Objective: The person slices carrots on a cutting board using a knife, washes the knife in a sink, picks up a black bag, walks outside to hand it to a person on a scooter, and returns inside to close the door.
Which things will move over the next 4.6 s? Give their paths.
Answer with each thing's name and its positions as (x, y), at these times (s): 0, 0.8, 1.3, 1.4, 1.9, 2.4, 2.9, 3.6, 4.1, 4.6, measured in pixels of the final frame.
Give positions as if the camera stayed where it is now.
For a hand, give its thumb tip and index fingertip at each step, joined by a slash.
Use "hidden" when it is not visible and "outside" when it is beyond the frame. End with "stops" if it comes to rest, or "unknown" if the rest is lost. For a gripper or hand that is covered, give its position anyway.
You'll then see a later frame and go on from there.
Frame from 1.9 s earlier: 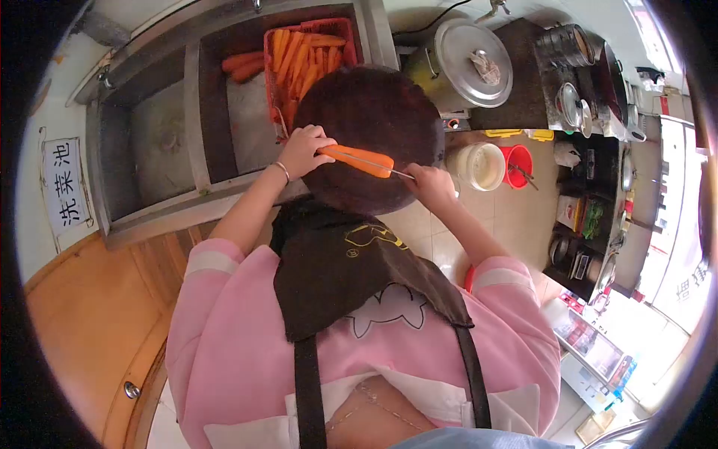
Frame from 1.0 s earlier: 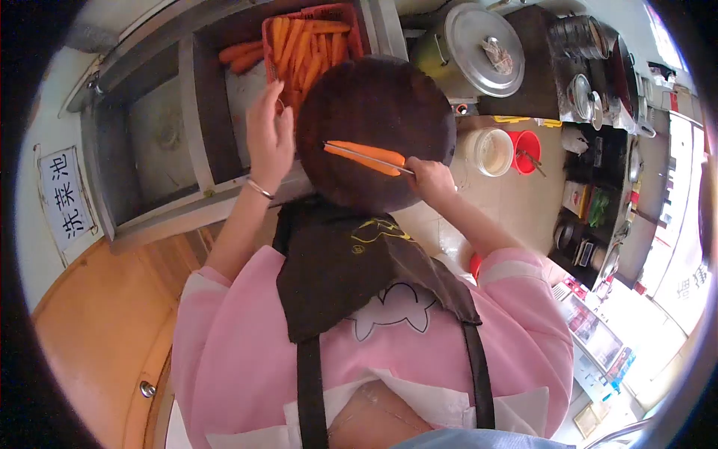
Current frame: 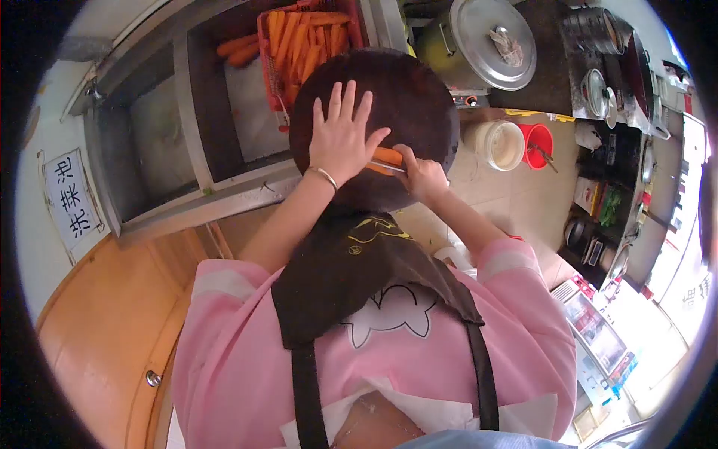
kitchen cleaver: (386, 165) (381, 160) (372, 139) (391, 130) (421, 139) (392, 142) (394, 141) (392, 167) (389, 171) (380, 170)
orange carrot: (379, 159) (370, 160) (365, 168) (375, 175) (371, 169) (370, 154) (376, 152) (379, 157) (382, 153) (370, 152)
left hand: (384, 128)/(367, 91) (367, 120)/(349, 87) (360, 175)/(364, 157) (367, 182)/(369, 162) (357, 112)/(347, 88) (380, 114)/(366, 81) (385, 109)/(369, 78) (385, 137)/(365, 97) (384, 140)/(365, 104) (344, 108)/(320, 81)
right hand: (393, 168)/(398, 145) (386, 165)/(395, 145) (395, 165)/(405, 147) (415, 170)/(422, 154) (441, 176)/(450, 178) (411, 147)/(416, 139) (410, 146)/(413, 138) (416, 173)/(418, 168) (401, 176)/(409, 170) (413, 179)/(417, 173)

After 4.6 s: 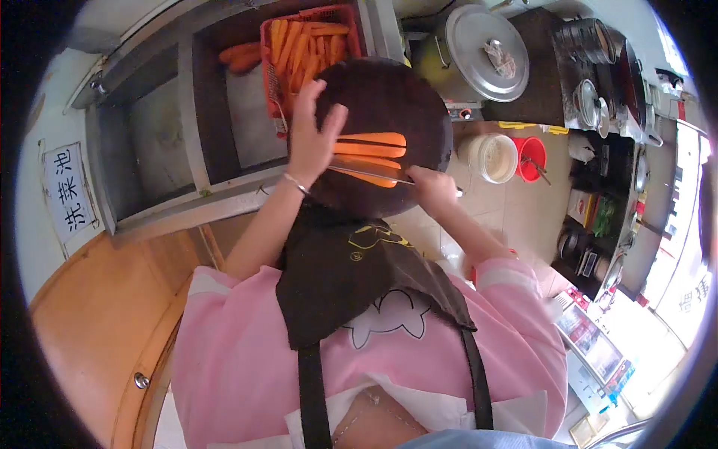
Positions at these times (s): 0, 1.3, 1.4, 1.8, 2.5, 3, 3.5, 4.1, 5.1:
kitchen cleaver: (375, 175) (367, 157) (366, 152) (388, 156) (420, 153) (374, 159) (373, 154) (377, 166) (400, 176)
orange carrot: (246, 62) (253, 65) (249, 65) (220, 93) (363, 154) (359, 153) (361, 151) (365, 162) (367, 161)
left hand: (343, 110)/(321, 84) (247, 69)/(239, 65) (257, 61)/(254, 58) (232, 94)/(211, 83) (340, 168)/(341, 140) (331, 161)/(331, 142) (332, 159)/(332, 140) (304, 117)/(282, 86) (403, 154)/(382, 105)
right hand: (407, 184)/(411, 179) (368, 180)/(379, 190) (365, 178)/(376, 188) (391, 189)/(401, 195) (436, 191)/(444, 191) (411, 169)/(413, 161) (412, 163)/(410, 155) (410, 182)/(411, 174) (399, 179)/(410, 169)

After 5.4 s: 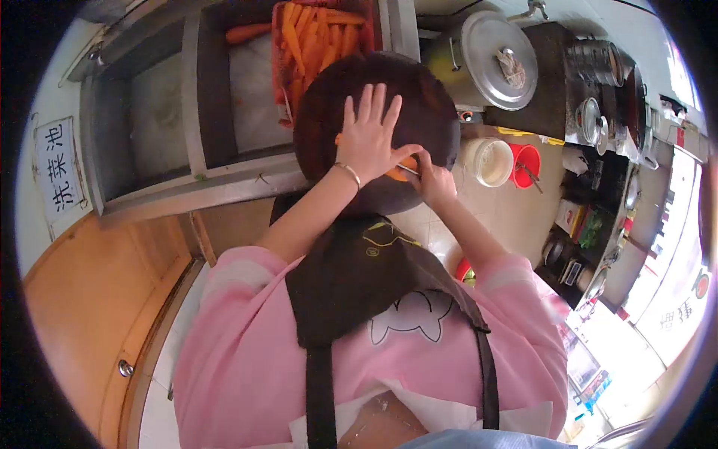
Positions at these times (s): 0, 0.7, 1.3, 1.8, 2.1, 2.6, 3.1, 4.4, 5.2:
kitchen cleaver: (406, 169) (398, 167) (447, 142) (467, 170) (465, 162) (403, 156) (403, 154) (393, 157) (401, 168)
orange carrot: (393, 166) (388, 163) (386, 144) (396, 140) (399, 152) (391, 168) (388, 160) (383, 162) (390, 168)
left hand: (417, 151)/(402, 100) (393, 148)/(383, 108) (382, 156)/(383, 146) (407, 132)/(417, 114) (411, 185)/(430, 152) (399, 121)/(392, 84) (404, 117)/(391, 84) (403, 123)/(384, 85) (411, 136)/(400, 95)
right hand: (406, 177)/(417, 151) (400, 172)/(413, 146) (451, 181)/(463, 165) (472, 204)/(481, 193) (468, 195)/(476, 186) (425, 166)/(431, 161) (419, 161)/(425, 156) (406, 170)/(418, 167) (416, 177)/(420, 168)

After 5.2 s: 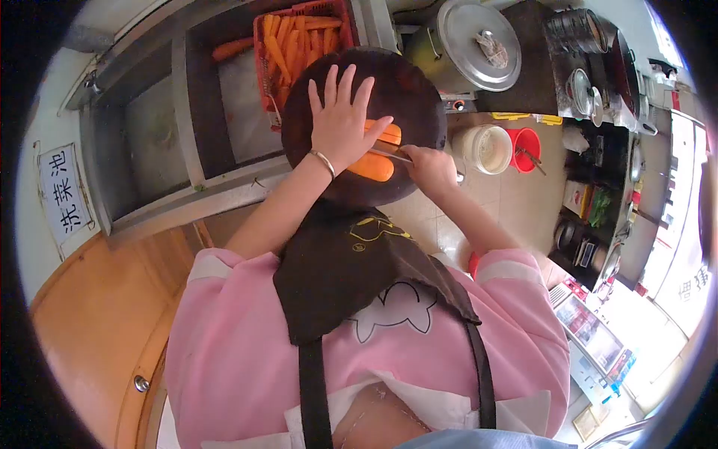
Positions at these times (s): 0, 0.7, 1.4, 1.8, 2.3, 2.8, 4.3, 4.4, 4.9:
kitchen cleaver: (387, 154) (376, 166) (379, 174) (375, 171) (365, 169) (439, 147) (389, 151) (395, 160) (426, 176)
orange carrot: (371, 152) (370, 146) (374, 143) (374, 143) (369, 153) (357, 145) hidden hidden hidden
orange carrot: (232, 48) (232, 48) (232, 48) (232, 48) (232, 48) (232, 48) (245, 67) (243, 70) (274, 103)
left hand: (387, 118)/(370, 79) (376, 128)/(359, 93) (376, 133)/(356, 96) (375, 133)/(352, 97) (365, 124)/(339, 90) (364, 175)/(376, 138) (252, 69)/(243, 66) (246, 76)/(234, 75) (280, 117)/(277, 81)
right hand: (403, 161)/(406, 152) (394, 170)/(400, 167) (398, 181)/(400, 177) (395, 178)/(398, 173) (389, 180)/(397, 177) (436, 179)/(442, 185) (389, 183)/(397, 190) (393, 192)/(401, 196) (418, 213)/(421, 213)

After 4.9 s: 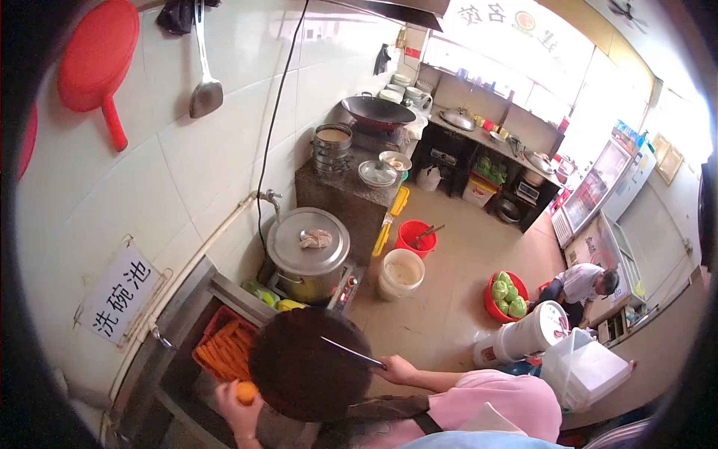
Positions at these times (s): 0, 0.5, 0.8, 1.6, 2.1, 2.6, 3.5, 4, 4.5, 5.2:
kitchen cleaver: (351, 352) (353, 338) (318, 357) (311, 369) (313, 367) (320, 368) (330, 363) (319, 369) (322, 368) (302, 375)
orange carrot: (245, 393) (309, 375) (302, 378) (302, 375) (303, 376) (302, 374) (294, 378) (301, 375) (302, 373) (296, 381)
left hand: (255, 397)/(236, 383) (305, 397)/(289, 382) (293, 399)/(282, 390) (293, 395)/(285, 387) (291, 397)/(280, 386) (289, 359)/(263, 352) (305, 353)/(273, 345) (298, 359)/(265, 351) (301, 357)/(267, 348) (326, 389)/(316, 380)
right hand: (370, 370)/(376, 367) (372, 354)/(380, 351) (343, 353)/(346, 347) (331, 349)/(326, 347) (332, 355)/(329, 351) (331, 361)/(330, 356) (336, 361)/(328, 354) (325, 368)/(314, 353) (327, 366)/(315, 352) (322, 370)/(315, 355)

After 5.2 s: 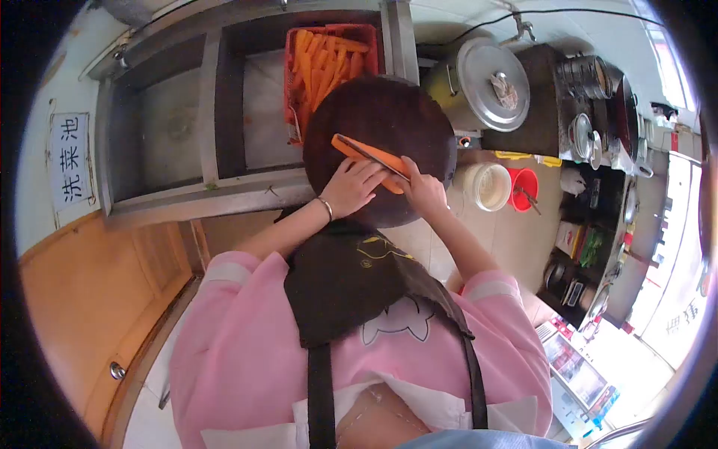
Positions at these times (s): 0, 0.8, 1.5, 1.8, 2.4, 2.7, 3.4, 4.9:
kitchen cleaver: (375, 158) (447, 179) (418, 158) (410, 167) (399, 163) (400, 169) (396, 169) (394, 194)
orange carrot: (370, 161) (384, 158) (398, 181) (388, 175) (385, 167) (389, 164) (383, 167) (386, 175)
left hand: (377, 198)/(384, 182) (391, 165)/(399, 143) (394, 150)/(381, 113) (406, 130)/(393, 94) (400, 126)/(382, 94) (401, 126)/(382, 89) (402, 139)/(382, 101) (394, 157)/(385, 122)
right hand: (396, 179)/(407, 159) (455, 211)/(458, 201) (440, 186)/(448, 188) (413, 170)/(425, 168) (411, 170)/(418, 163) (412, 172)/(421, 168) (410, 174)/(410, 170) (402, 199)/(414, 198)

